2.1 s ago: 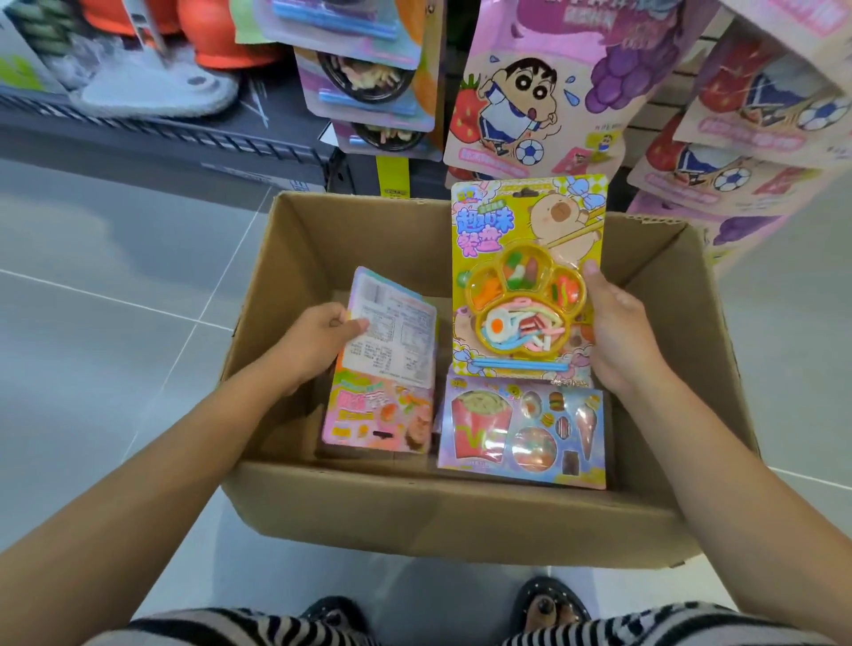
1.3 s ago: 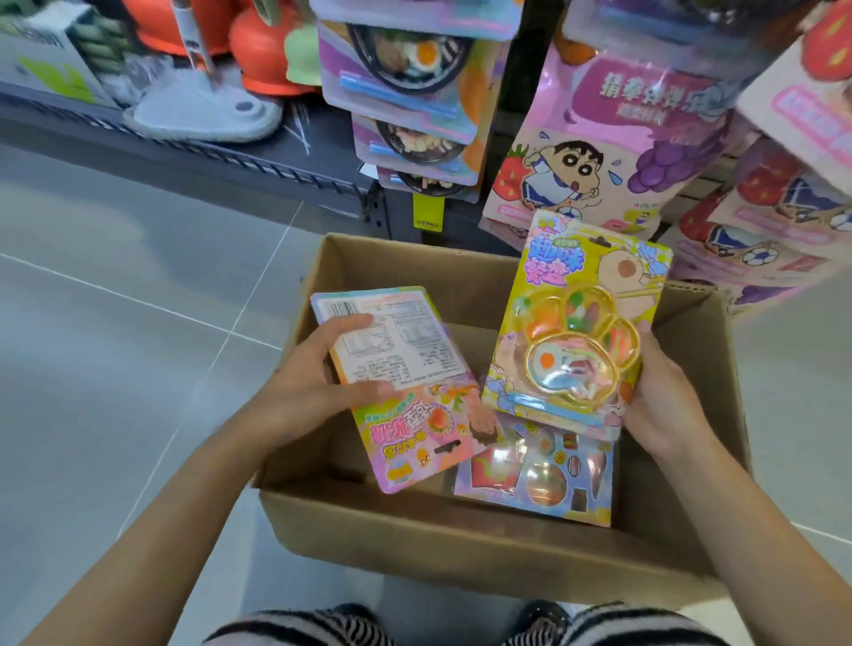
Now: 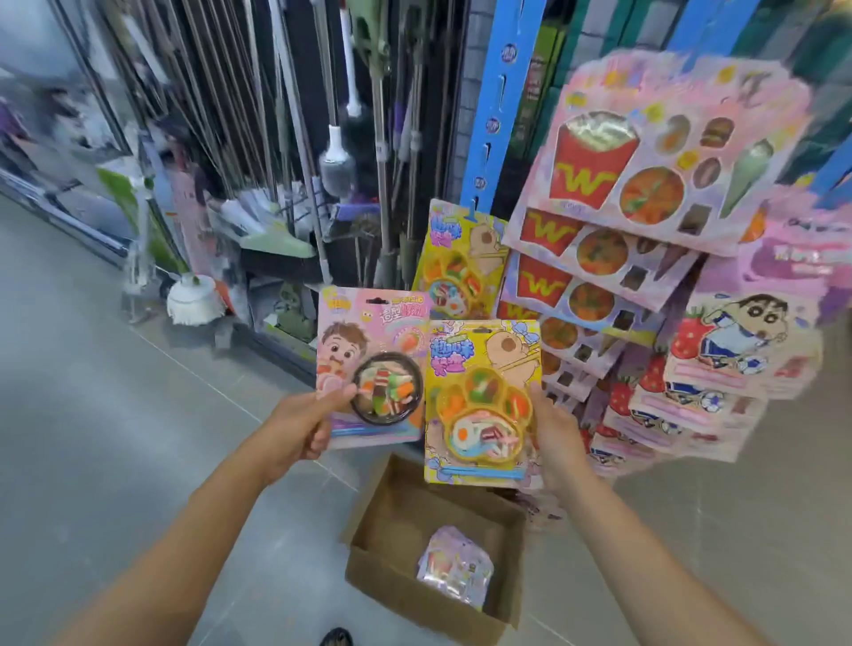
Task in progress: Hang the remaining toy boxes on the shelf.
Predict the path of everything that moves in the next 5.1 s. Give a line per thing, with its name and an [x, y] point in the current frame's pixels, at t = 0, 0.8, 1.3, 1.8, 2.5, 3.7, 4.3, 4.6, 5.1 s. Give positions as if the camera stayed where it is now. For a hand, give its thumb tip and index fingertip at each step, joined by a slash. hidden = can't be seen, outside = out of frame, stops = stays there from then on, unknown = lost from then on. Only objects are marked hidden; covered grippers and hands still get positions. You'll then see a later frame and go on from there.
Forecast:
yellow paw-shaped toy food pack: [483, 402] [473, 252] [460, 226] [468, 229] [453, 277] stops
pink toy food pack with black bowl: [371, 368] [327, 246] [339, 250] [357, 279] [357, 274] [438, 183] [476, 167] [478, 169] [478, 193]
left hand: [355, 385]/[320, 421] [293, 259]/[255, 298] [313, 245]/[304, 265] [338, 272]/[322, 292] [338, 271]/[308, 281] [391, 173]/[359, 209] [427, 150]/[391, 188] [430, 154]/[392, 189] [431, 189]/[395, 215]
right hand: [531, 383]/[505, 396] [519, 232]/[489, 247] [496, 220]/[470, 237] [508, 221]/[486, 243] [434, 301]/[428, 321] [437, 197]/[446, 189] [477, 173]/[479, 169] [482, 171]/[483, 174] [468, 205]/[475, 215]

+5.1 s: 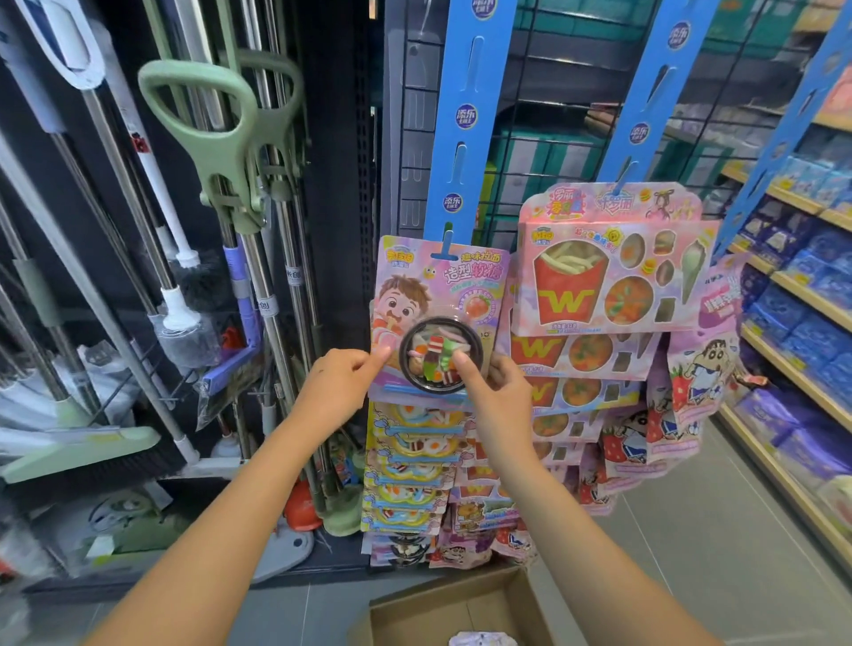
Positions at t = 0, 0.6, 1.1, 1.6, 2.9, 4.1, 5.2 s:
pink toy food pack with black bowl: [437, 324] [509, 383] stops
pastel toy fries box: [482, 641] [482, 641] [482, 641] [482, 641] outside outside [648, 566]
pastel toy fries box: hidden hidden hidden hidden [452, 633] outside [470, 620]
left hand: [389, 341]/[356, 386] [372, 389]/[351, 429] [424, 564]/[418, 593] outside [441, 637]/outside outside [423, 611]/[420, 633]
right hand: [458, 351]/[462, 356] [457, 389]/[461, 429] [556, 583]/[566, 593] outside outside [592, 643]/outside [682, 546]/[681, 545]

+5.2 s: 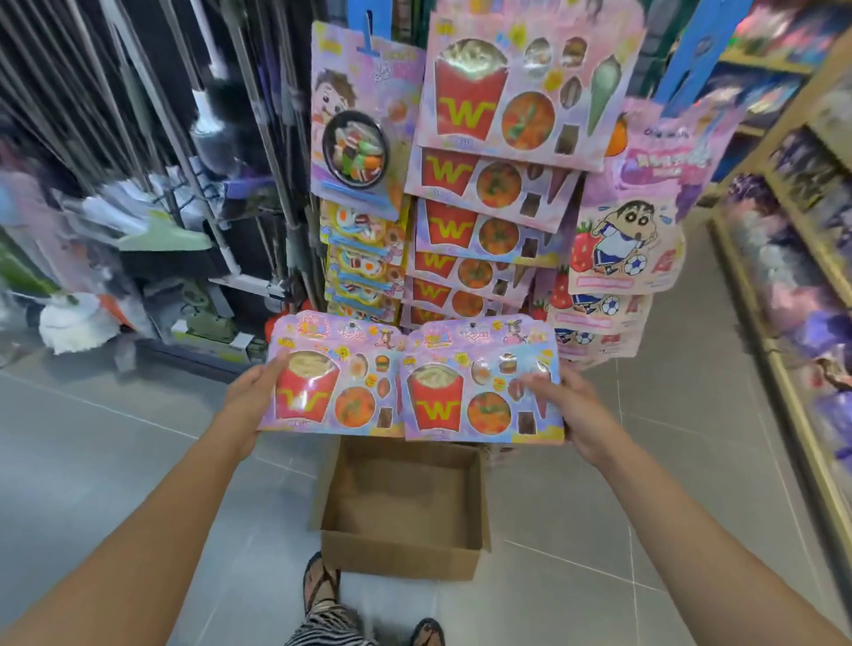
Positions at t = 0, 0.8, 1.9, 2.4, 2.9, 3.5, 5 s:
pastel toy fries box: [482, 382] [525, 20] outside outside outside [532, 17] [532, 17]
pastel toy fries box: [333, 377] [366, 104] [360, 81] [359, 87] [308, 103] outside outside
left hand: [291, 347]/[293, 369] [291, 53]/[311, 79] [282, 18]/[308, 57] [279, 27]/[306, 61] [227, 44]/[254, 74] outside outside
right hand: [519, 377]/[520, 377] outside/[610, 52] outside outside [585, 2]/[657, 8] outside outside

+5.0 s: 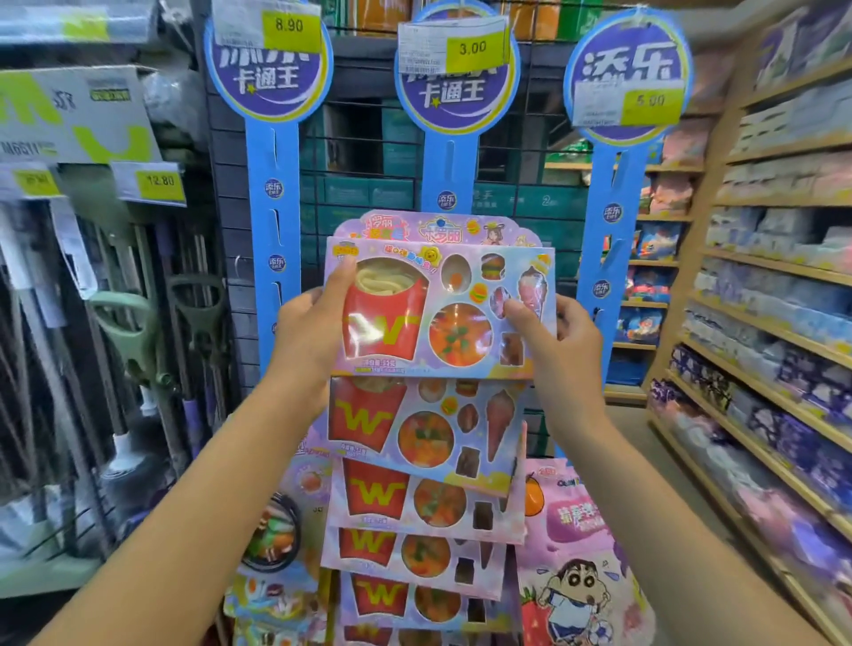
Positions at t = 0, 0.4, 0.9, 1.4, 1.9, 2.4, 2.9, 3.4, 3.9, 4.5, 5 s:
pastel toy fries box: [439, 298] [441, 301] [436, 331] [432, 328] [429, 327] [436, 328] [436, 335] stops
left hand: [348, 254]/[361, 297] [354, 248]/[370, 290] [354, 326]/[333, 323] [333, 380]/[348, 350] [325, 371]/[343, 343] [331, 406]/[341, 377] [331, 406]/[340, 375] [322, 447]/[331, 409] [308, 510]/[333, 483] [311, 549]/[328, 520] [309, 602]/[316, 585]
right hand: [512, 299]/[522, 298] [511, 297]/[521, 306] [497, 349]/[520, 337] [505, 402]/[523, 368] [516, 398]/[537, 368] [515, 403]/[527, 370] [517, 408]/[522, 379] [506, 460]/[530, 419] [487, 570]/[514, 522] [467, 594]/[497, 554] outside/[490, 601]

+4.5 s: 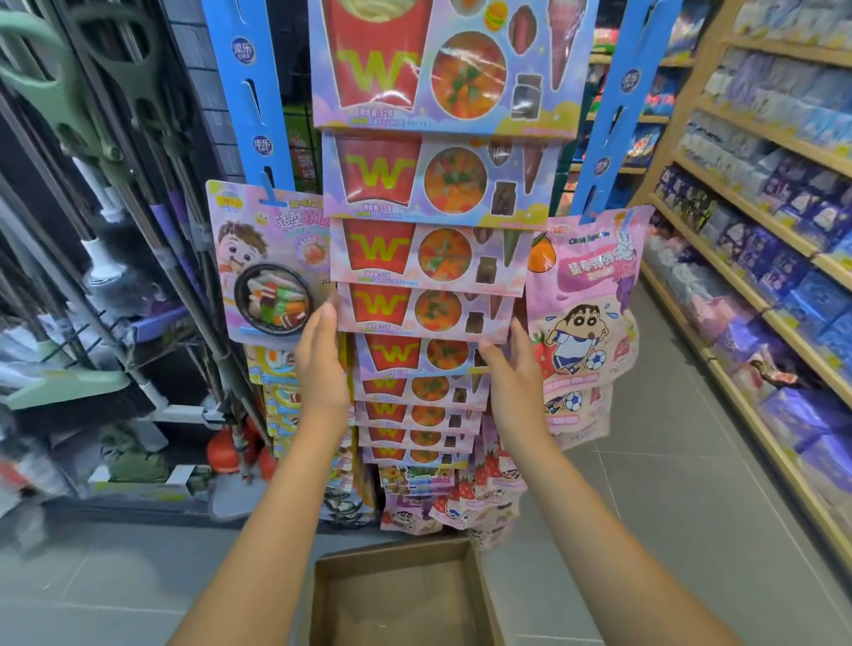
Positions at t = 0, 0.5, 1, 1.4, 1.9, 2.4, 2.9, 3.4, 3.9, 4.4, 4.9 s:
left hand: [327, 305]/[339, 285] [331, 354]/[334, 346] [344, 336]/[333, 326] [333, 333]/[337, 321] [322, 329]/[330, 321] [347, 328]/[339, 318] [347, 354]/[338, 332] [373, 408]/[361, 397] [425, 407]/[408, 402] [549, 356]/[534, 360] [566, 334]/[566, 368]
right hand: [479, 334]/[503, 308] [472, 387]/[494, 348] [476, 383]/[504, 345] [478, 376]/[493, 350] [466, 370]/[498, 320] [468, 371]/[504, 314] [468, 390]/[503, 343] [464, 429]/[485, 390] [523, 449]/[515, 455] [649, 346]/[651, 338] [618, 289]/[618, 295]

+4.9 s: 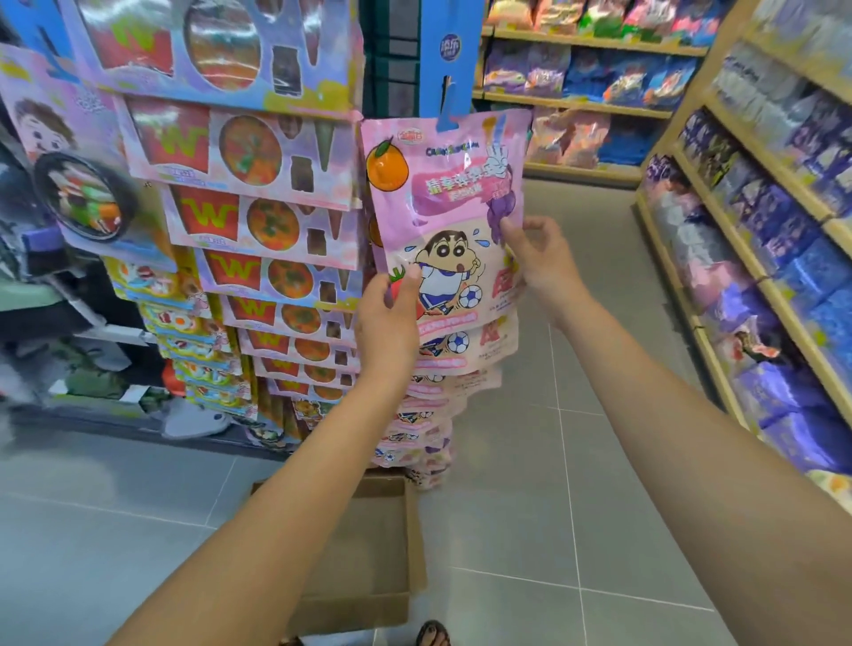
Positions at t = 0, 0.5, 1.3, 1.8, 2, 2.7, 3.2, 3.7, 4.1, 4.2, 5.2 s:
left hand: [413, 264]/[406, 303] [406, 277]/[377, 268] [366, 336]/[394, 332] [402, 337]/[408, 338] [416, 339]/[418, 333] [416, 337]/[413, 338] [399, 316]/[404, 308] [379, 351]/[409, 345] [366, 343]/[394, 332] [371, 315]/[397, 305] [54, 281]/[45, 290]
right hand: [496, 220]/[508, 230] [501, 242]/[488, 247] [515, 303]/[473, 303] [509, 298]/[476, 294] [507, 294]/[480, 293] [502, 287]/[478, 294] [504, 308]/[485, 307] [517, 315]/[497, 314] [527, 294]/[496, 294] [543, 272]/[517, 269] [335, 261]/[389, 247]

